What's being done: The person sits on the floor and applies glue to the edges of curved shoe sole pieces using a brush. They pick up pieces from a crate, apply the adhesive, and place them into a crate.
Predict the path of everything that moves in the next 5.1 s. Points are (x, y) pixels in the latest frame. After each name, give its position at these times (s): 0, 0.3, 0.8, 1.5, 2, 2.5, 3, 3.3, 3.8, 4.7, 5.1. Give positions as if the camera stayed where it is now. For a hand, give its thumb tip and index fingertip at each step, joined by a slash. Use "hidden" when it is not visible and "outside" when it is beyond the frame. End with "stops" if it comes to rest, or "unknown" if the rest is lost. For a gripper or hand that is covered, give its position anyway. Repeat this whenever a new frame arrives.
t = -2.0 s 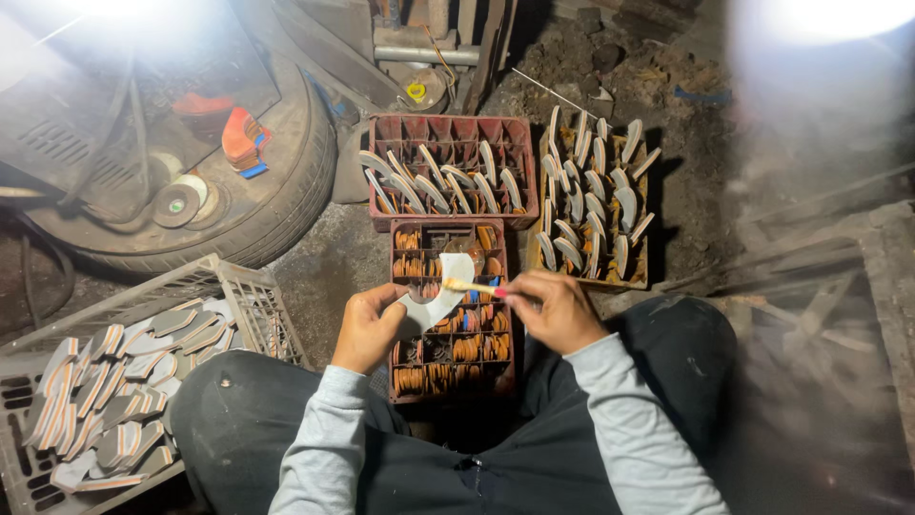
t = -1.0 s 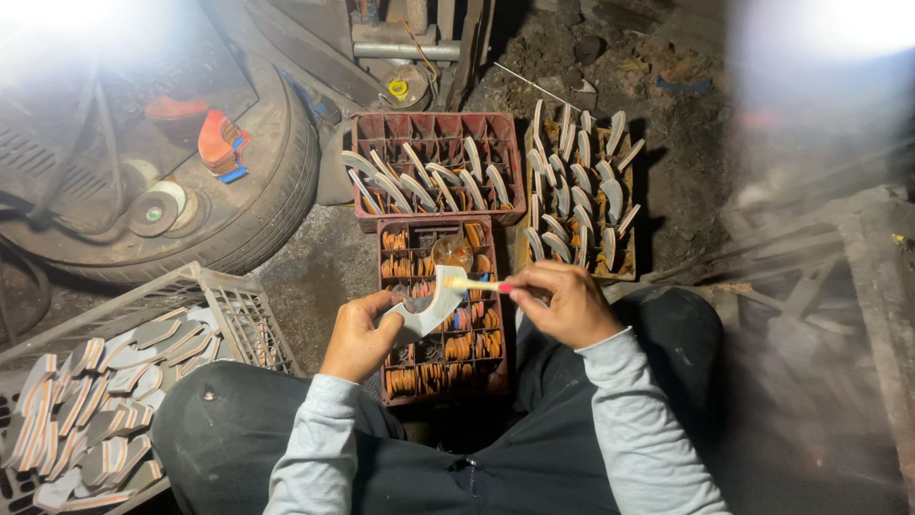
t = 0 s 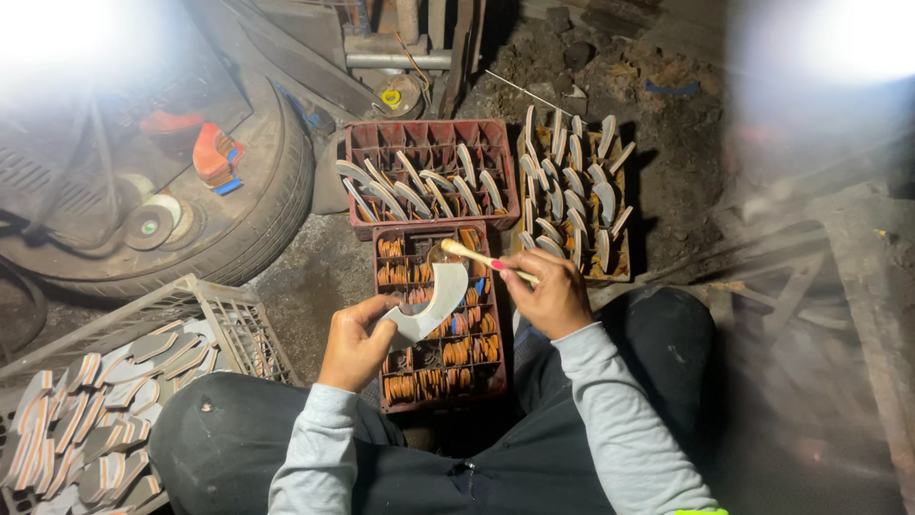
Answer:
toothbrush with red and cream handle: (486, 260) (481, 270) (479, 272) (507, 256) (467, 270) (461, 266) (481, 253) (517, 219) (448, 296) (454, 301) (464, 282)
white curved sole piece: (440, 303) (431, 297) (423, 289) (409, 287) (381, 282) (404, 279) (381, 287) (385, 281) (397, 284) (412, 282) (414, 277)
left hand: (390, 318)/(404, 304) (385, 315)/(395, 302) (374, 309)/(394, 301) (356, 309)/(381, 296) (333, 287)/(361, 293) (356, 287)/(380, 295) (340, 289)/(362, 297) (346, 287)/(367, 298) (357, 286)/(377, 295) (366, 281)/(388, 290) (366, 279)/(390, 289)
right hand: (503, 270)/(501, 261) (500, 281)/(497, 279) (499, 279)/(493, 272) (528, 271)/(524, 263) (487, 282)/(481, 269) (485, 277)/(473, 270) (495, 252)/(492, 257) (538, 248)/(527, 246) (474, 308)/(468, 300) (477, 299)/(471, 295) (483, 293)/(479, 289)

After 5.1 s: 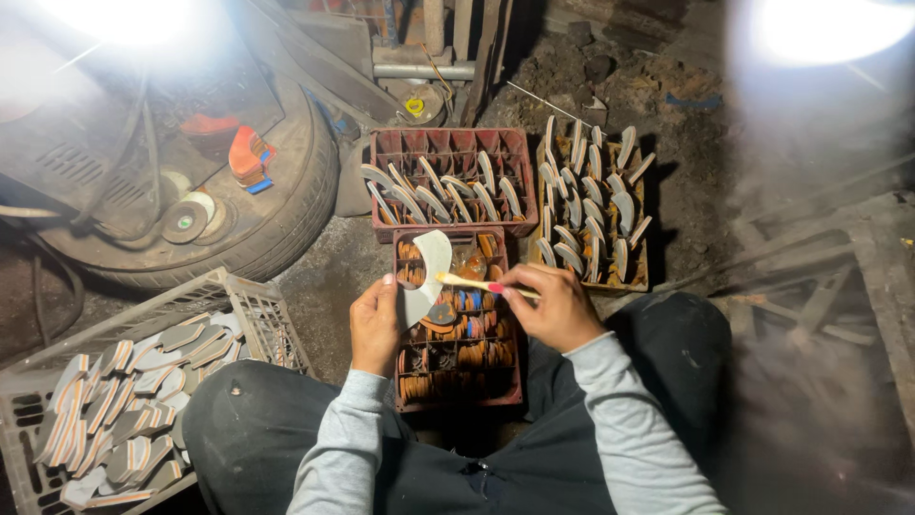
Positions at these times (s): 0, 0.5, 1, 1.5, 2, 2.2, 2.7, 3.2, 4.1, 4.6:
toothbrush with red and cream handle: (483, 285) (476, 305) (486, 295) (471, 295) (476, 306) (477, 292) (504, 258) (500, 270) (494, 289) (590, 198)
white curved sole piece: (433, 279) (429, 284) (432, 283) (436, 284) (432, 282) (435, 281) (442, 288) (449, 295) (458, 320) (435, 281)
left hand: (388, 279)/(410, 290) (386, 282)/(408, 292) (389, 283)/(411, 294) (390, 282)/(413, 294) (388, 285)/(409, 294) (389, 283)/(412, 294) (391, 286)/(418, 298) (398, 291)/(422, 305) (412, 306)/(426, 320) (402, 313)/(411, 287)
right hand: (501, 296)/(497, 292) (503, 304)/(499, 298) (509, 302)/(506, 297) (501, 300)/(497, 294) (497, 305)/(495, 299) (505, 300)/(501, 294) (525, 266)/(523, 260) (518, 277)/(512, 273) (519, 293)/(515, 290) (605, 222)/(591, 224)

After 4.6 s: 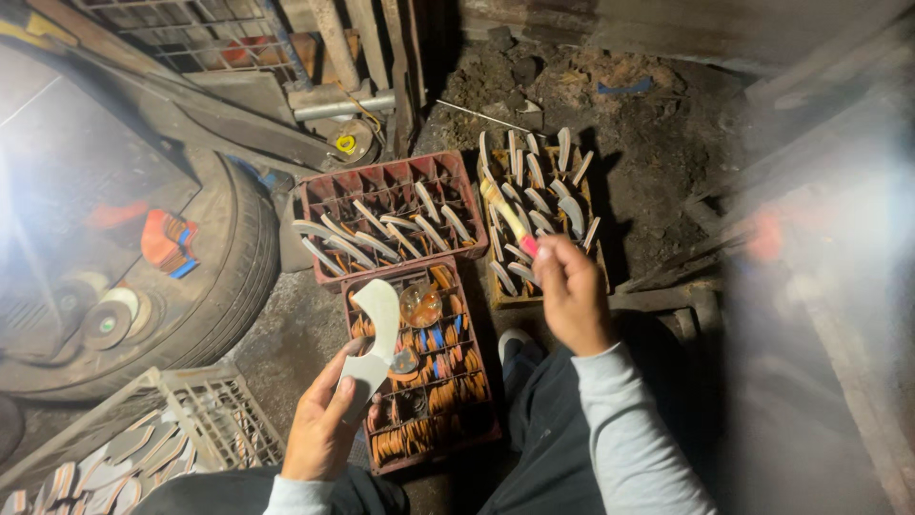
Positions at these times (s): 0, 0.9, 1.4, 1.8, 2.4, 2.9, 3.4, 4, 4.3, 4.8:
toothbrush with red and cream handle: (518, 229) (412, 206) (447, 198) (488, 177) (460, 216) (475, 183) (517, 234) (464, 300) (450, 308) (456, 311)
white curved sole piece: (383, 338) (400, 195) (436, 191) (486, 166) (457, 207) (450, 200) stops
dark grey and orange sole piece: (403, 362) (403, 362) (403, 362) (403, 362) (403, 362) (403, 362) (403, 362) (405, 358) (406, 356) (396, 334)
left hand: (351, 382)/(360, 348) (406, 241)/(402, 216) (425, 222)/(426, 196) (370, 310)/(366, 288) (359, 393)/(350, 380) (368, 401)/(360, 377) (277, 372)/(290, 361) (402, 374)/(406, 357) (402, 369)/(411, 353) (408, 345)/(393, 326)
right hand: (536, 251)/(524, 254) (425, 225)/(438, 214) (444, 216)/(453, 215) (489, 187)/(497, 185) (473, 227)/(475, 217) (481, 194)/(483, 192) (514, 249)/(518, 235) (493, 321)/(481, 304) (471, 333)/(463, 309) (470, 318)/(468, 315)

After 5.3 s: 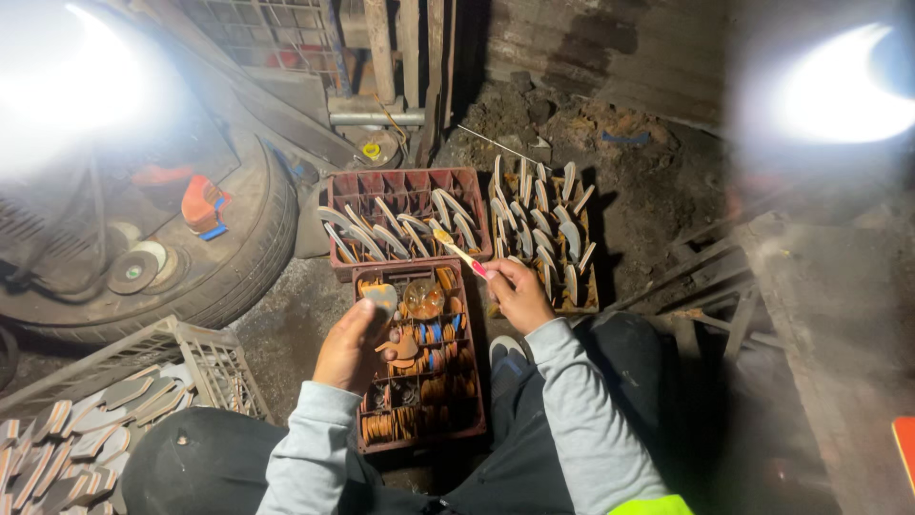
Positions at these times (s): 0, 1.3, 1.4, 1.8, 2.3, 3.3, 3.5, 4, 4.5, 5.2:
toothbrush with red and cream handle: (469, 260) (427, 324) (436, 300) (441, 300) (455, 294) (446, 300) (447, 300) (438, 322) (433, 314) (440, 297)
dark grey and orange sole piece: (379, 306) (394, 309) (394, 309) (390, 312) (393, 310) (413, 327) (411, 326) (407, 314) (392, 310) (394, 310)
left hand: (369, 307)/(383, 307) (363, 324)/(380, 308) (363, 326)/(379, 309) (362, 327)/(378, 311) (365, 326)/(382, 311) (389, 339)/(406, 326) (385, 336)/(403, 323) (385, 328)/(404, 317) (368, 329)/(383, 314) (368, 326)/(383, 311)
right hand: (488, 279)/(480, 277) (452, 325)/(443, 318) (461, 309)/(455, 300) (465, 310)/(455, 304) (477, 306)/(467, 299) (473, 305)/(465, 298) (473, 310)/(464, 303) (467, 323)/(456, 316) (460, 318)/(452, 310) (466, 306)/(457, 298)

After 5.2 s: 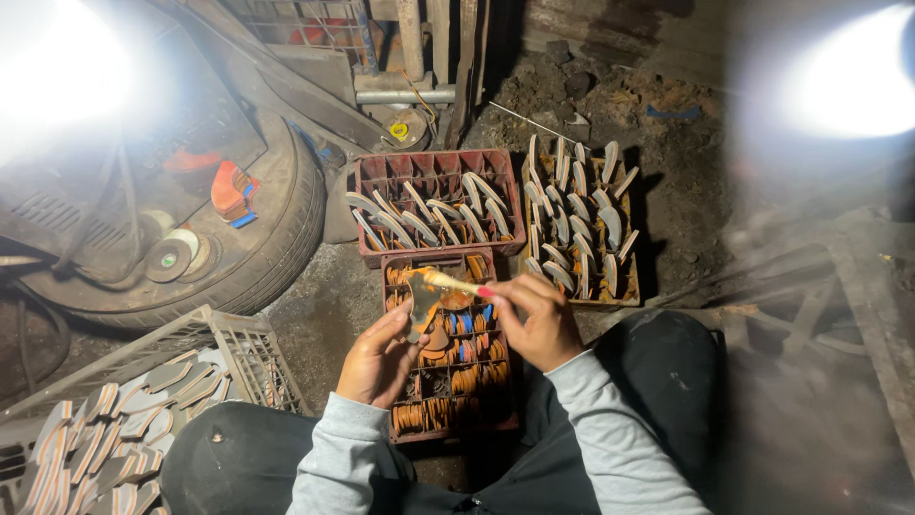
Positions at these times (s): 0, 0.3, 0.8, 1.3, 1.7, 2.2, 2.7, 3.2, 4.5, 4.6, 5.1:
toothbrush with red and cream handle: (472, 288) (466, 312) (499, 266) (491, 280) (498, 278) (470, 294) (464, 293) (480, 306) (469, 297) (461, 304) (469, 298)
dark grey and orange sole piece: (423, 300) (421, 299) (414, 309) (432, 322) (448, 345) (369, 304) (402, 307) (400, 308) (426, 316) stops
left hand: (397, 318)/(412, 301) (397, 320)/(413, 303) (417, 335)/(420, 297) (429, 335)/(437, 310) (425, 335)/(440, 343) (351, 316)/(365, 296) (390, 319)/(395, 306) (385, 322)/(390, 309) (404, 319)/(428, 298) stops
right hand: (500, 298)/(489, 289) (492, 313)/(482, 307) (498, 292)/(490, 297) (479, 318)/(479, 330) (495, 312)/(486, 309) (493, 303)/(482, 293) (484, 305)/(474, 294) (493, 303)/(497, 301) (494, 312)/(489, 308) (487, 315)/(484, 312) (493, 307)/(488, 306)

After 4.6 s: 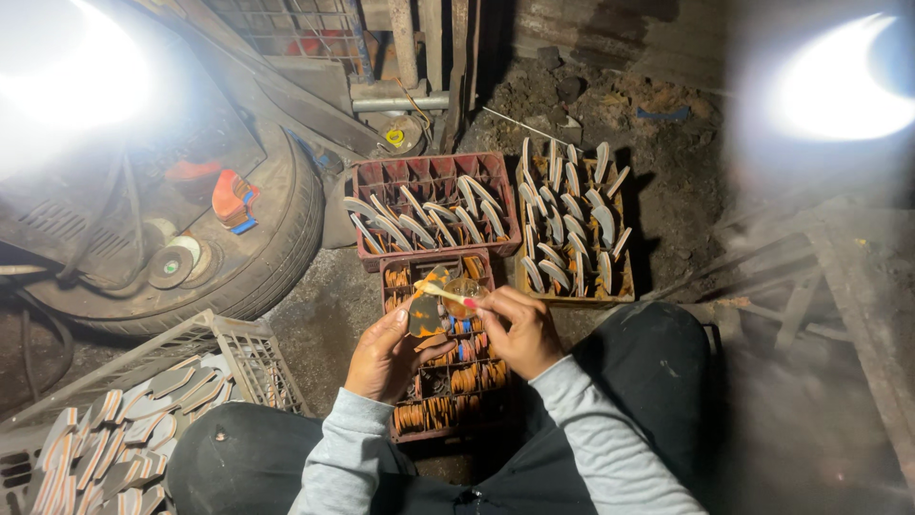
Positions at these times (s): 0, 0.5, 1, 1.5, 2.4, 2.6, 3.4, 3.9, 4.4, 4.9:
toothbrush with red and cream handle: (457, 298) (466, 292) (468, 285) (486, 273) (472, 270) (480, 263) (509, 219) (495, 169) (482, 184) (489, 198)
dark grey and orange sole piece: (425, 312) (427, 313) (419, 305) (422, 311) (443, 306) (467, 316) (504, 275) hidden hidden hidden
left hand: (403, 314)/(426, 292) (404, 315)/(428, 295) (394, 312)/(419, 295) (396, 314)/(421, 295) (434, 323)/(428, 300) (456, 334)/(449, 311) (455, 314)/(420, 266) (421, 369)/(389, 344) (430, 386)/(399, 353) (438, 385)/(408, 355)
right hand: (484, 308)/(480, 305) (489, 299)/(484, 299) (491, 295)/(486, 293) (505, 284)/(501, 280) (473, 296)/(479, 300) (472, 289)/(471, 289) (503, 251)/(511, 254) (492, 189)/(492, 186) (490, 200)/(487, 198) (501, 214)/(502, 196)

